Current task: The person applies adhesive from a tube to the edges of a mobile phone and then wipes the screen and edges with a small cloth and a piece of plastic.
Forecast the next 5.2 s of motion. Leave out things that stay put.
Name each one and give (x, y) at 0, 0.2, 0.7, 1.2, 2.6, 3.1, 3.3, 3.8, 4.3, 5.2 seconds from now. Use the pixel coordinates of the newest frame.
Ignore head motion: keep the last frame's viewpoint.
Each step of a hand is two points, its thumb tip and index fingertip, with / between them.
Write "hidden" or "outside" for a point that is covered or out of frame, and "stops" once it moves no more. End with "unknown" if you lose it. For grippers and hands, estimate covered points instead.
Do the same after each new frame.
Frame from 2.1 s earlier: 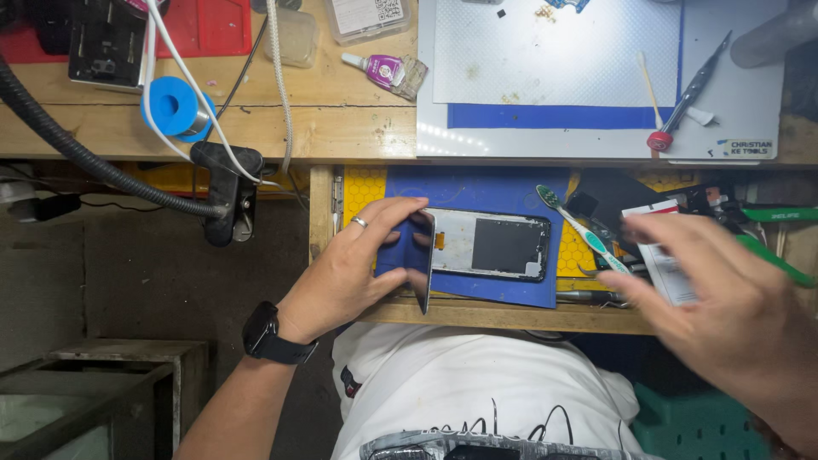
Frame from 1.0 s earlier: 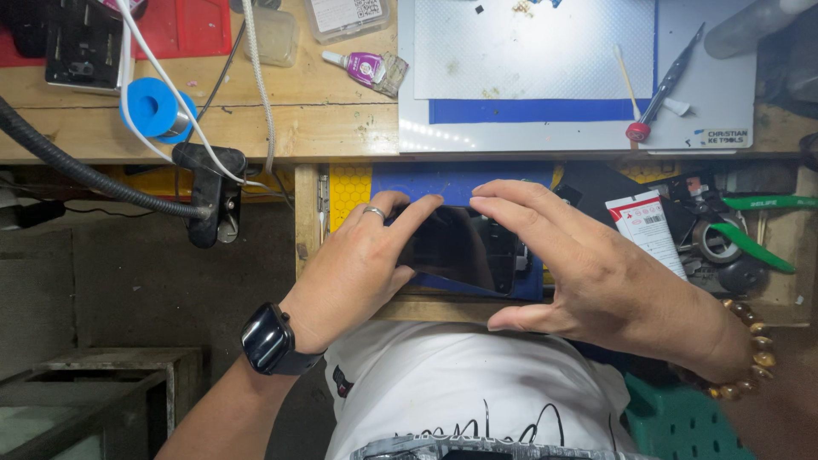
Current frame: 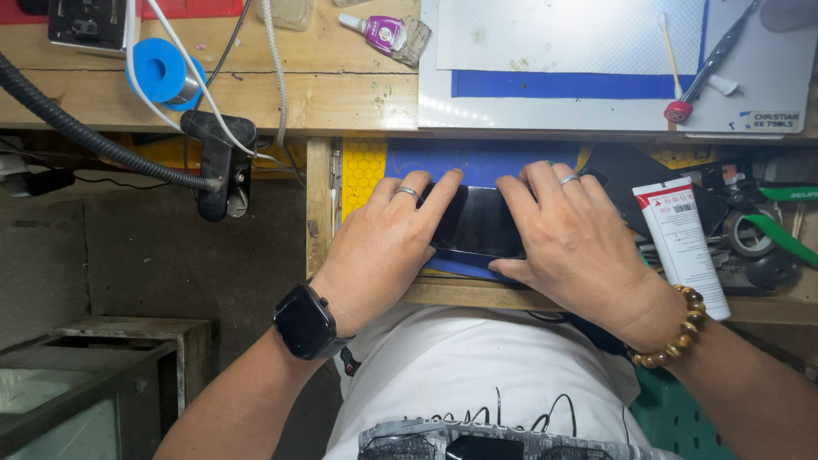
black smartphone: (476, 221) (471, 221) (463, 220) (460, 223) (459, 265) (462, 263) (463, 262) (466, 260) (442, 248) (430, 246)
left hand: (426, 252)/(454, 172) (425, 250)/(453, 172) (426, 253)/(453, 167) (428, 257)/(450, 174) (424, 307)/(475, 294) (440, 318)/(468, 316) (437, 319)/(460, 315) (438, 316)/(464, 297) (445, 302)/(466, 283) (447, 275)/(469, 254)
right hand: (500, 271)/(507, 186) (493, 267)/(499, 182) (477, 263)/(484, 188) (477, 264)/(479, 193) (473, 298)/(416, 251) (468, 298)/(427, 261) (472, 298)/(428, 259) (474, 278)/(409, 234) (641, 257)/(660, 175) (662, 267)/(695, 223)

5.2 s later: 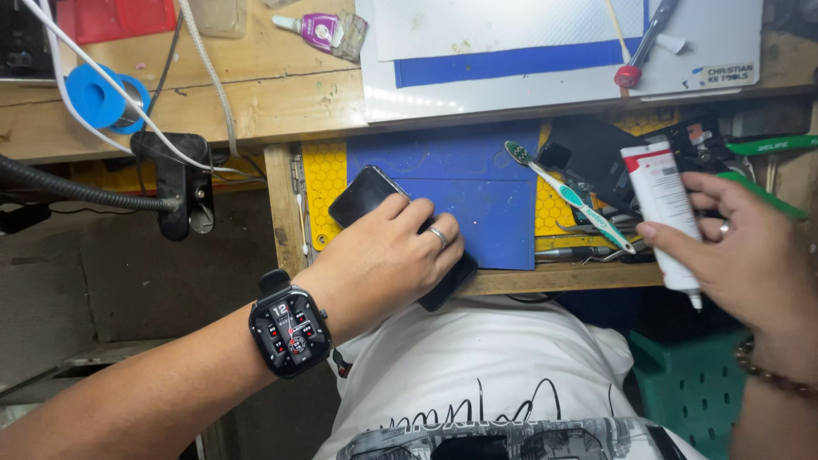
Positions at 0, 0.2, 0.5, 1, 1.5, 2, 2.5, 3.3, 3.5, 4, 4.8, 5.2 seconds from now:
black smartphone: (401, 238) (401, 234) (405, 222) (406, 209) stops
white and red adhesive tube: (665, 217) (695, 215) (674, 200) (637, 158) (598, 167) (588, 170) (583, 168) (585, 172) (586, 172) (588, 174) (583, 182) (583, 181)
left hand: (422, 265)/(442, 241) (419, 255)/(440, 229) (417, 236)/(437, 205) (420, 214)/(433, 180) (417, 210)/(438, 167) (412, 214)/(442, 161) (410, 216)/(441, 161) (412, 215)/(441, 157) (414, 213)/(442, 157) (415, 212)/(437, 169) stops
right hand: (647, 230)/(678, 180) (683, 229)/(677, 185) (680, 208)/(664, 173) (642, 169)/(639, 137) (603, 177)/(599, 160) (591, 178)/(589, 155) (582, 176)/(578, 156) (588, 180)/(586, 159) (590, 181)/(590, 157) (593, 182)/(591, 161) (593, 188)/(590, 170) (594, 188)/(589, 170)

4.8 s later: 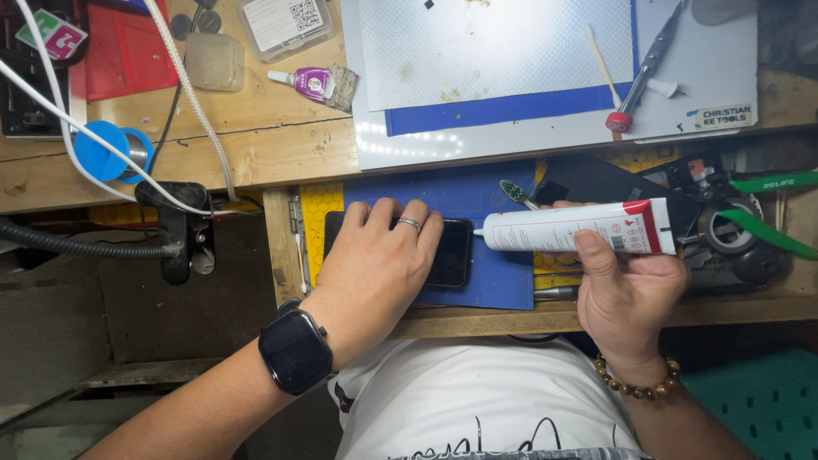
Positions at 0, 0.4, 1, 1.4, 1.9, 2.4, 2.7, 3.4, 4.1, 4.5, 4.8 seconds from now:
white and red adhesive tube: (576, 229) (577, 228) (575, 235) (575, 237) (574, 240) (575, 246) (574, 248) (573, 259) stops
right hand: (587, 237)/(584, 216) (587, 236)/(583, 216) (584, 241)/(583, 220) (585, 245)/(581, 229) (584, 250)/(582, 236) (584, 252)/(584, 241) (582, 254)/(583, 243) (583, 267)/(584, 254) (576, 273)/(572, 257) (575, 271)/(574, 256) (585, 266)/(580, 254)

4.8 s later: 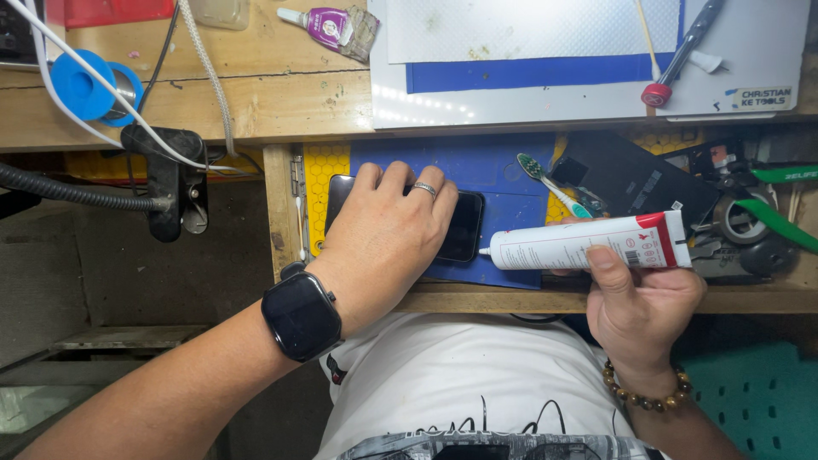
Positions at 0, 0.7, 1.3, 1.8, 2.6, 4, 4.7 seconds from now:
white and red adhesive tube: (587, 244) (589, 237) (594, 224) (595, 208) (602, 198) (591, 225) (749, 246)
right hand: (601, 250)/(595, 238) (602, 243)/(601, 232) (609, 226)/(603, 211) (609, 211)/(604, 191) (615, 201)/(611, 178) (601, 230)/(594, 219) (739, 215)/(759, 174)

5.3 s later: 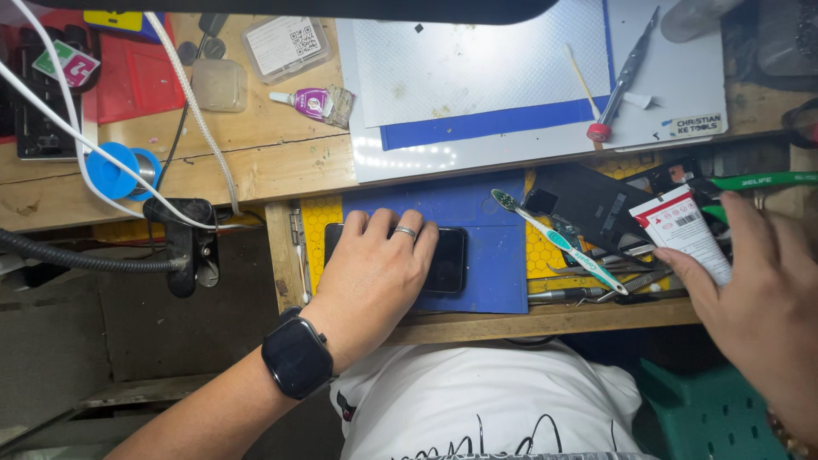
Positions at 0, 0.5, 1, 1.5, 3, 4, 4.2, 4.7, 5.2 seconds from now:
black smartphone: (396, 258) (393, 254) (392, 256) (392, 257) (389, 259) (379, 260) (374, 262) (376, 260) (384, 262)
left hand: (404, 262)/(422, 224) (405, 264)/(420, 224) (407, 265)/(420, 223) (409, 265)/(418, 227) (414, 265)/(421, 228) (429, 261)/(418, 244) (427, 267)/(419, 230) (334, 267)/(297, 224) (360, 264)/(321, 221)
right hand: (666, 254)/(730, 201) (455, 344)/(457, 279) (451, 349)/(458, 281) (452, 350)/(458, 283) (447, 358)/(455, 279) (452, 355)/(454, 279) (451, 354)/(452, 280) (445, 314)/(448, 272) (453, 280)/(451, 249)

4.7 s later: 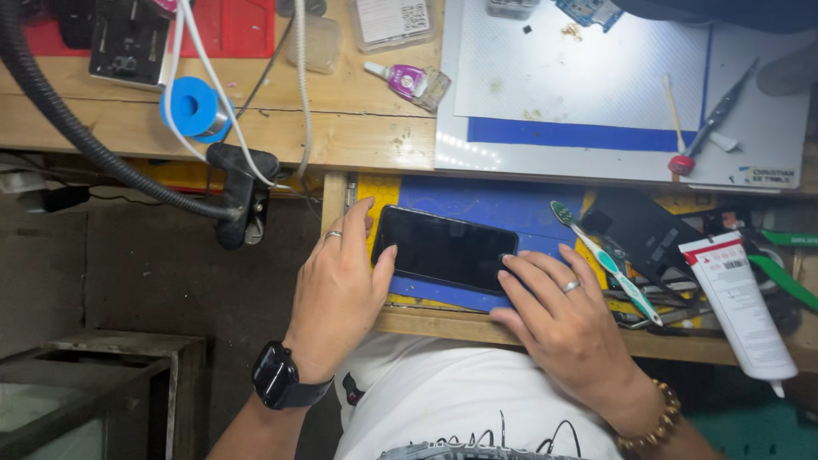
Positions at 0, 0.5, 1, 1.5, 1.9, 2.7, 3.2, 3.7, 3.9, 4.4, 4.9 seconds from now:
black smartphone: (445, 250) (449, 254) (459, 256) (469, 244) (460, 242) (457, 260) (456, 260) (465, 265) (472, 266) (478, 256) (478, 256)
white and red adhesive tube: (739, 308) (739, 308) (739, 308) (739, 308) (739, 308) (739, 308) (739, 308) (741, 303) (730, 305) (633, 284) (625, 244)
small white tube cap: (723, 142) (723, 142) (723, 142) (723, 142) (723, 142) (723, 142) (723, 142) (723, 142) (723, 142) (723, 142) (758, 152)
left hand: (393, 249)/(366, 200) (418, 251)/(385, 201) (439, 261)/(418, 200) (456, 265)/(428, 199) (471, 280)/(456, 227) (453, 285)/(440, 242) (456, 287)/(421, 236) (466, 294)/(418, 227) (467, 300)/(430, 213) (602, 304)/(665, 222) (623, 289)/(620, 230)
right hand: (495, 315)/(506, 275) (509, 282)/(517, 252) (504, 279)/(509, 216) (503, 283)/(498, 254) (483, 289)/(488, 263) (517, 311)/(522, 278) (774, 334)/outside (721, 332)/(778, 305) (725, 339)/(770, 311) (646, 300)/(654, 261) (781, 158)/(793, 139)

